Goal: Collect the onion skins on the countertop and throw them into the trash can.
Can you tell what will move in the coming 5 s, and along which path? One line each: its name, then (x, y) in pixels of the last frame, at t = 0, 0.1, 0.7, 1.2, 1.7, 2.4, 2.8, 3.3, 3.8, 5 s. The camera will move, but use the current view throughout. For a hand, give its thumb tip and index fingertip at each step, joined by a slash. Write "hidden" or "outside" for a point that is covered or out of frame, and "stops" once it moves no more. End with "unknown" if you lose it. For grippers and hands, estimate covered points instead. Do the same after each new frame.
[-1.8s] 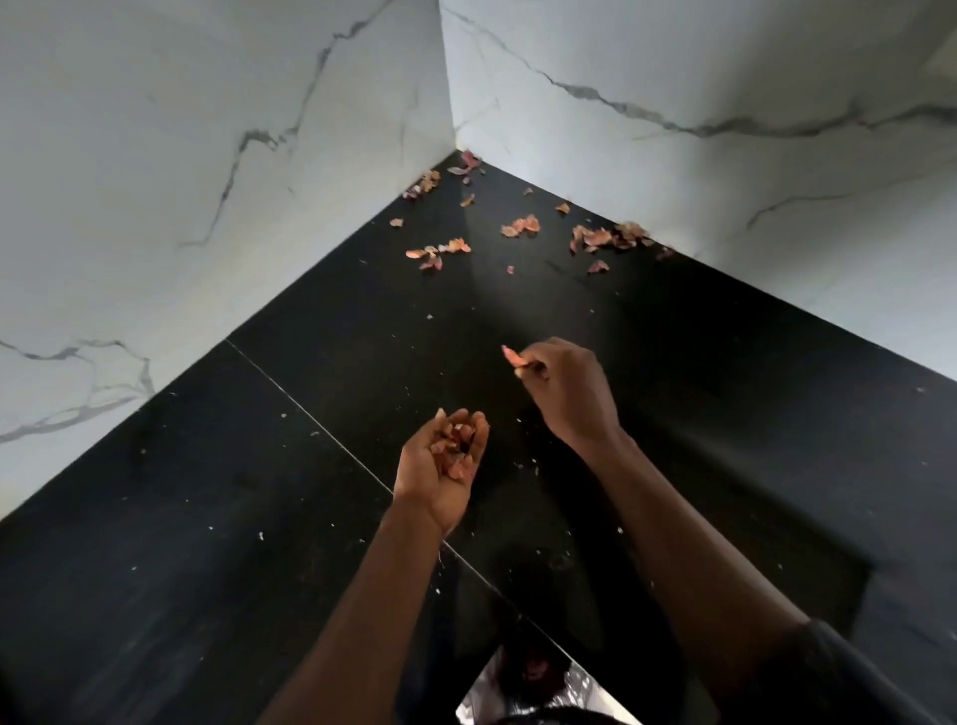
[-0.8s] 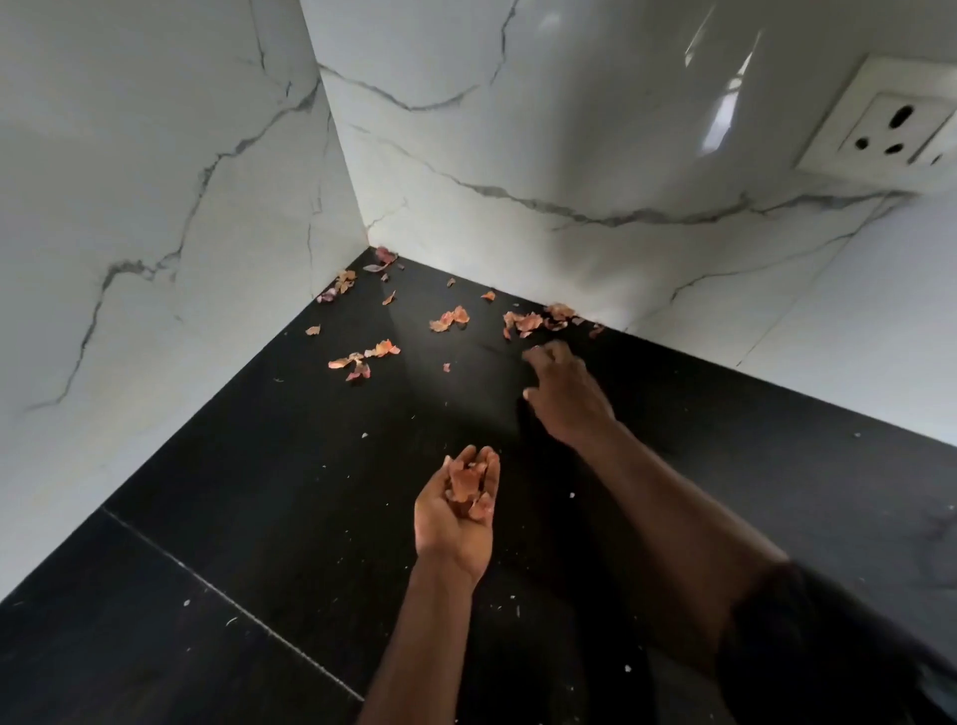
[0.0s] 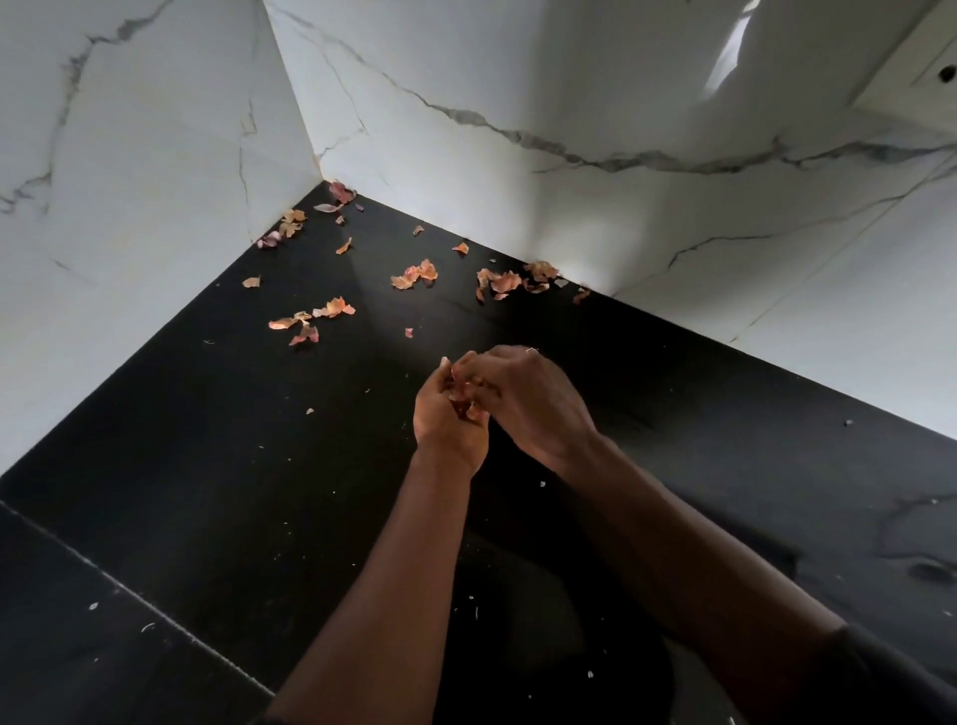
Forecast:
brown onion skin clump: (540, 275) (540, 275) (540, 275) (540, 275) (540, 275) (540, 275) (531, 279) (532, 329) (475, 375) hidden
left hand: (452, 369)/(470, 365) (456, 366)/(478, 359) (453, 367)/(474, 358) (449, 365)/(473, 357) (441, 371)/(468, 365) (441, 371)/(469, 364) (443, 370)/(470, 363) (448, 365)/(474, 360) (455, 368)/(467, 369) (432, 364)/(467, 365)
right hand: (466, 389)/(462, 374) (494, 346)/(492, 338) (582, 318)/(564, 308) (549, 347)/(539, 338) (538, 345)/(530, 346) (492, 347)/(489, 341) (547, 297)/(538, 275) (540, 327)/(531, 321) (467, 376)/(459, 359) (454, 332)/(452, 331)

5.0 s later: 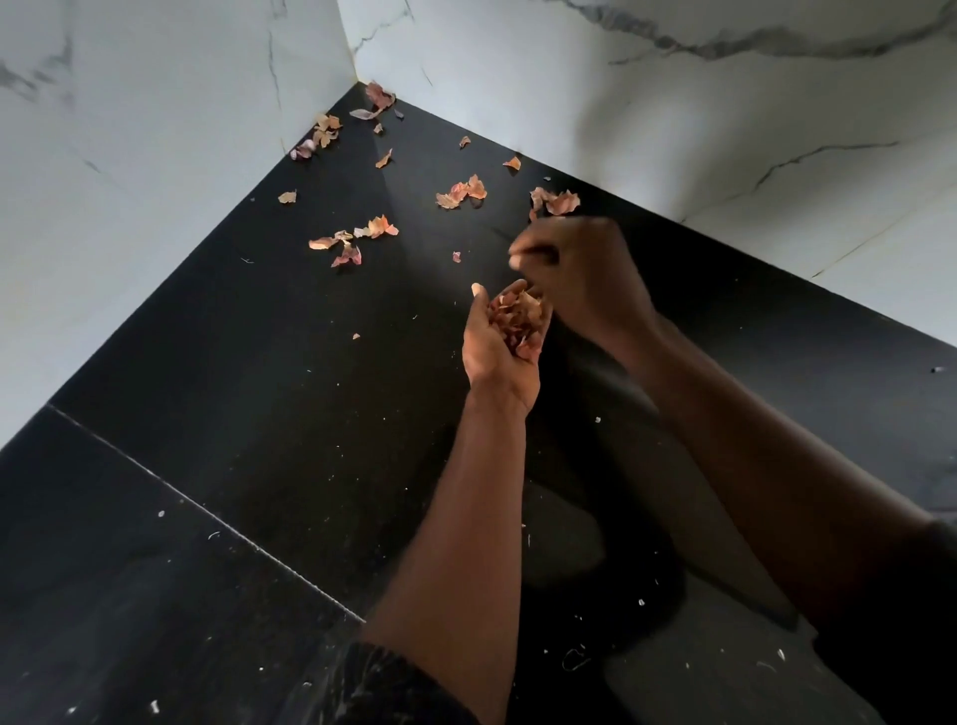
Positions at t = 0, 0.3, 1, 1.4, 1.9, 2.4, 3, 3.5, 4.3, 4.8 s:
handful of onion skins: (517, 317) (517, 320) (518, 325) (517, 324) (518, 323) (520, 322) (524, 321) (508, 337) (441, 369) (437, 373)
pink onion skin clump: (555, 202) (547, 203) (519, 299) hidden hidden hidden hidden hidden hidden hidden
left hand: (486, 290)/(522, 293) (487, 293)/(525, 295) (494, 287)/(523, 291) (492, 297)/(524, 297) (492, 293)/(523, 294) (497, 294)/(525, 292) (501, 289)/(530, 291) (488, 294)/(512, 295) (416, 341)/(445, 329) (414, 341)/(440, 329)
right hand: (515, 253)/(512, 252) (574, 226)/(549, 217) (517, 315)/(515, 301) (567, 249)/(534, 225) (550, 263)/(542, 261) (542, 186)/(538, 171) (549, 226)/(545, 237) (500, 300)/(496, 299) (458, 270)/(455, 275) (434, 323)/(418, 321)

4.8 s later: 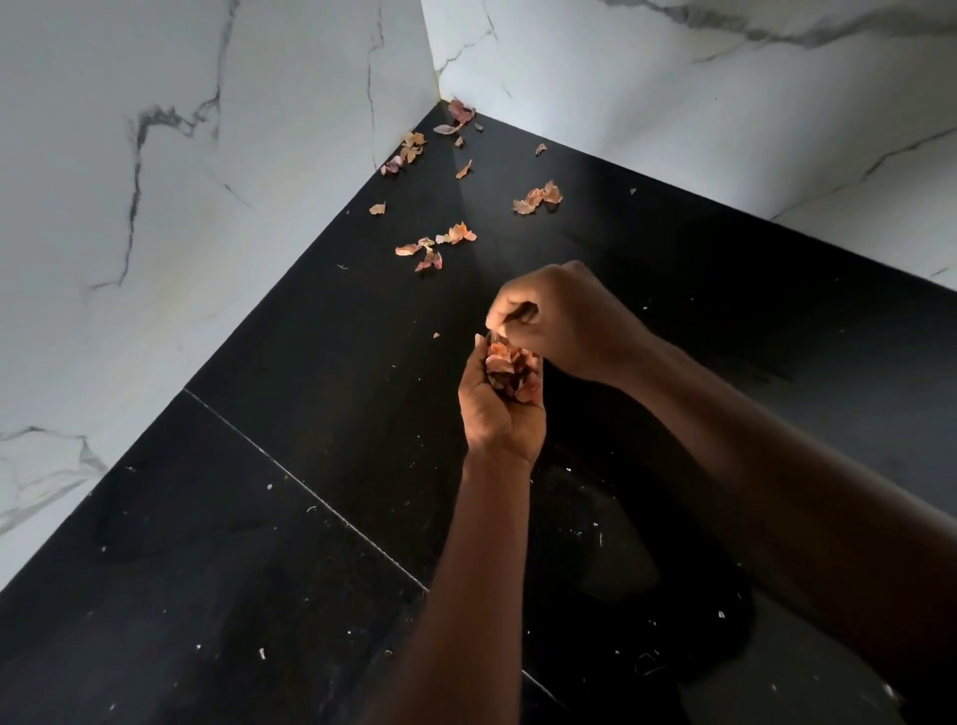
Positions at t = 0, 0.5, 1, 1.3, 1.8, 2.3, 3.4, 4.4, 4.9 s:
handful of onion skins: (511, 371) (513, 366) (513, 365) (502, 369) (495, 405) (495, 407) (473, 419) (419, 498) (403, 522)
orange onion skin clump: (538, 197) (541, 219) (517, 337) hidden hidden hidden hidden hidden hidden
left hand: (490, 340)/(516, 329) (493, 342)/(517, 328) (491, 339)/(515, 326) (478, 346)/(508, 329) (472, 383)/(501, 363) (467, 389)/(497, 370) (444, 400)/(472, 379) (386, 487)/(412, 455) (365, 516)/(391, 477)
right hand: (512, 322)/(497, 321) (568, 215)/(556, 213) (518, 320)/(505, 321) (567, 214)/(576, 222) (533, 226)/(502, 203) (569, 264)/(559, 260) (527, 290)/(516, 288) (523, 373)/(513, 358) (513, 422)/(509, 406)

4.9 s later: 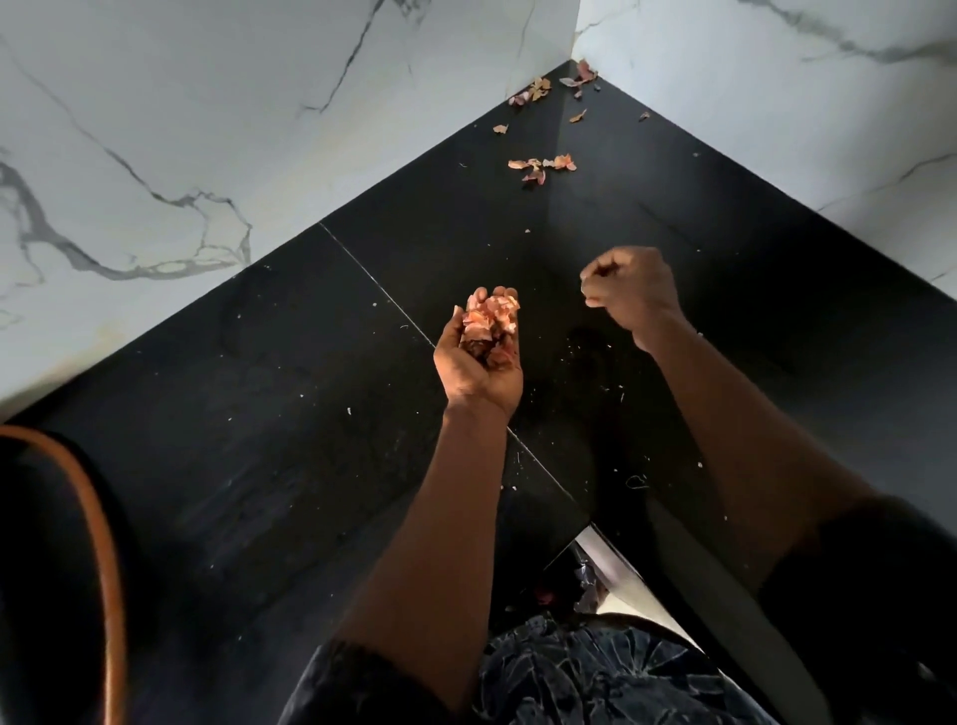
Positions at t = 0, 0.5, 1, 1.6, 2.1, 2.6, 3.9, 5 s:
handful of onion skins: (490, 327) (513, 358) (579, 455) (585, 689) (543, 613) hidden hidden hidden
left hand: (466, 314)/(491, 292) (500, 333)/(525, 317) (557, 428)/(592, 426) (575, 661)/(579, 650) (520, 580)/(528, 597) (550, 618)/(533, 613) (618, 605)/(575, 503) (557, 304)/(537, 267)
right hand: (585, 285)/(586, 272) (521, 350)/(509, 343) (615, 428)/(578, 400) (600, 662)/(585, 646) (557, 597)/(546, 595) (563, 618)/(559, 615) (676, 557)/(681, 479) (575, 320)/(581, 267)

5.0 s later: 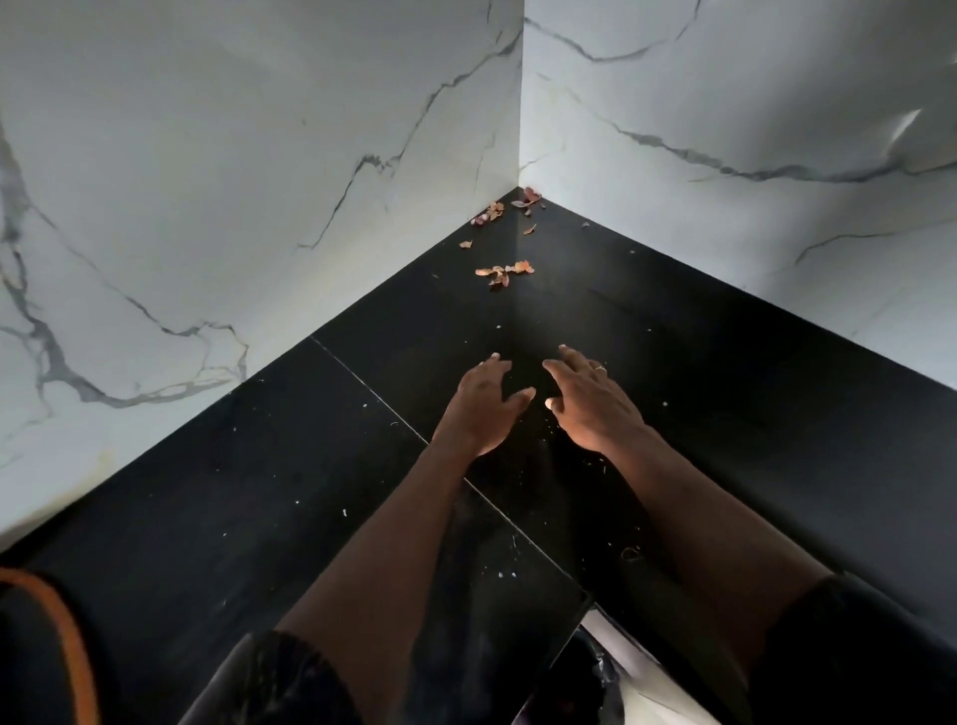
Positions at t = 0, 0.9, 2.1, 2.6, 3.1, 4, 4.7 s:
orange and purple onion skins: (504, 274) (504, 274) (504, 274) (504, 274) (496, 279) (482, 274) (441, 280)
left hand: (531, 390)/(509, 360) (484, 295)/(510, 299) (482, 306)/(507, 304) (500, 281)/(517, 269) (448, 254)/(468, 238) (467, 253)/(482, 236) (428, 263)/(445, 248)
right hand: (550, 403)/(548, 355) (530, 267)/(528, 273) (532, 281)/(523, 286) (510, 274)/(500, 277) (500, 291)/(495, 277) (495, 248)/(484, 245) (498, 271)/(492, 268)

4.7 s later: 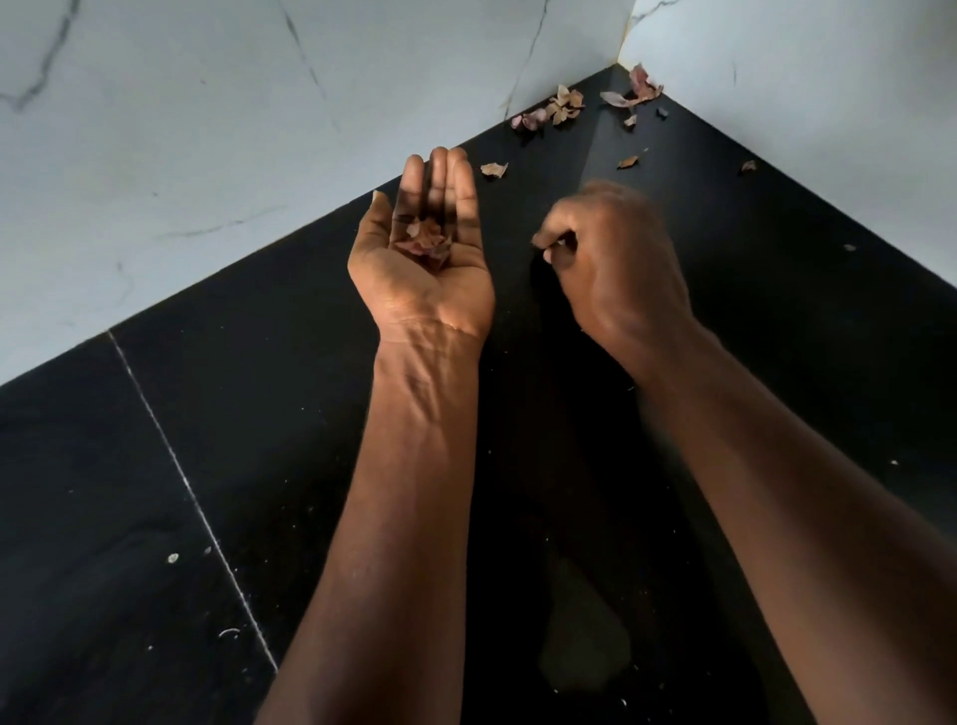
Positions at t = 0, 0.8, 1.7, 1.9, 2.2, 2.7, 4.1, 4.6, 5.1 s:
orange and purple onion skins: (426, 244) (471, 251) (461, 240) (473, 236) (490, 231) (493, 236) (527, 238) stops
small tan onion skin piece: (493, 170) hidden (489, 227) hidden hidden hidden hidden hidden hidden
pale pink onion skin piece: (615, 99) (615, 99) (615, 99) (615, 99) (615, 99) (615, 99) (615, 99) (569, 176) (528, 243)
left hand: (398, 199)/(442, 169) (458, 205)/(481, 187) (441, 201)/(468, 164) (473, 197)/(502, 173) (468, 194)/(505, 158) (466, 195)/(509, 166) (504, 195)/(539, 173) (494, 191)/(535, 166) (506, 190)/(547, 167)
right hand: (554, 242)/(542, 234) (495, 183)/(461, 173) (485, 246)/(470, 192) (479, 196)/(464, 182) (544, 122)/(537, 124) (543, 141)/(537, 127) (538, 173)/(522, 168) (632, 114)/(608, 114) (605, 90)/(590, 75)

